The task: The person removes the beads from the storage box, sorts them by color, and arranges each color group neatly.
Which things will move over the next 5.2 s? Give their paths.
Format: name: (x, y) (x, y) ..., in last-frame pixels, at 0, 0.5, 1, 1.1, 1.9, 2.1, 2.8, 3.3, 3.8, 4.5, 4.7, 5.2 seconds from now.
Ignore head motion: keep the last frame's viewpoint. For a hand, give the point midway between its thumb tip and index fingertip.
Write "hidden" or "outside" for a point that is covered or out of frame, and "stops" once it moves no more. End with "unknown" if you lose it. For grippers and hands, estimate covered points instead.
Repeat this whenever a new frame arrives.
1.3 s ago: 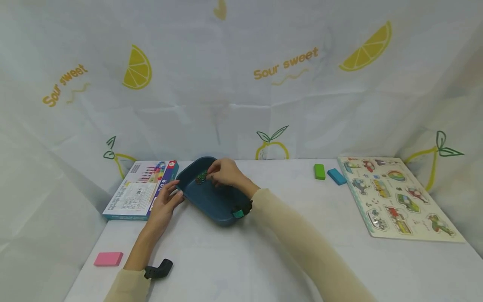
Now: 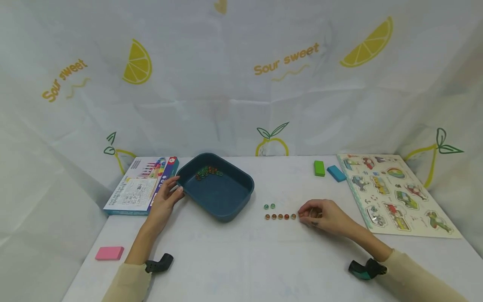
green glass bead: hidden hidden hidden hidden hidden hidden (227, 167) (280, 197) (280, 205) stops
right hand: (306, 219) (306, 212) (253, 170) (239, 164) (207, 177) (208, 177) (232, 168) (286, 200) (286, 207) (245, 166) (222, 161) (204, 177)

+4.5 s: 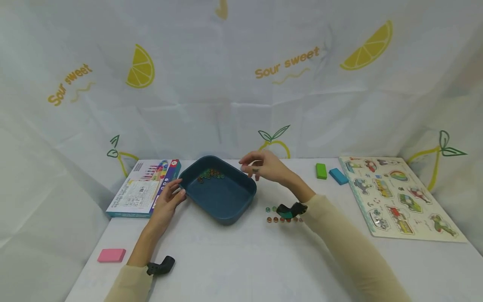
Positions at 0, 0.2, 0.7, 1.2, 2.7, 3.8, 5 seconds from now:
right hand: (246, 169) (223, 163) (206, 180) (206, 182) (314, 221) (252, 168) (198, 186)

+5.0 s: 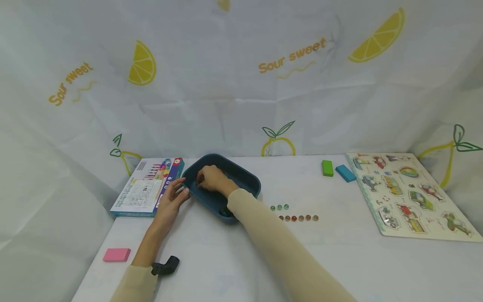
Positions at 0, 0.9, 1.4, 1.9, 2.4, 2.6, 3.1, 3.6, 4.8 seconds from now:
red glass bead: (198, 185) (268, 184) (324, 215) (322, 218) stops
right hand: (202, 185) (272, 187) (331, 219) (327, 222) (323, 202) (297, 181) (221, 162) (208, 174) (255, 177)

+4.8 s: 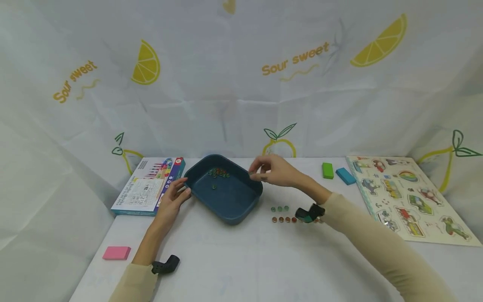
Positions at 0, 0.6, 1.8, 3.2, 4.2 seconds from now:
green glass bead: (251, 175) (293, 206) hidden hidden (293, 208)
green glass bead: (214, 187) (214, 187) (214, 187) (235, 171) (300, 206)
right hand: (256, 177) (301, 210) (225, 171) (241, 172) (307, 210)

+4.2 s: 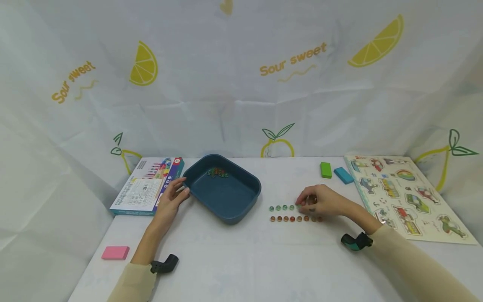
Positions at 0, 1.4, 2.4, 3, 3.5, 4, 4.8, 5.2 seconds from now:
red glass bead: hidden hidden (208, 172) (261, 179) (320, 212) (326, 218) stops
right hand: (306, 210) (216, 173) (213, 172) (266, 181) (326, 213) (332, 222) (259, 172) (215, 168)

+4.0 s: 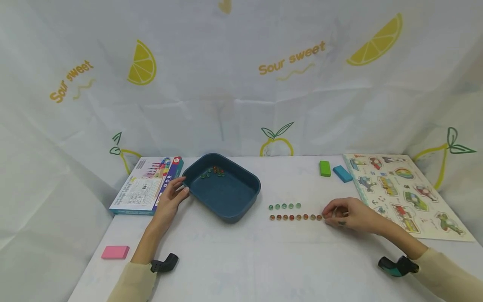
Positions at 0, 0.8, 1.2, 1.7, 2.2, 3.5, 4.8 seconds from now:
green glass bead: hidden hidden hidden hidden (214, 168) (305, 204) (305, 205)
right hand: (332, 220) (258, 171) (215, 167) (211, 176) (220, 170) (312, 207) (212, 166)

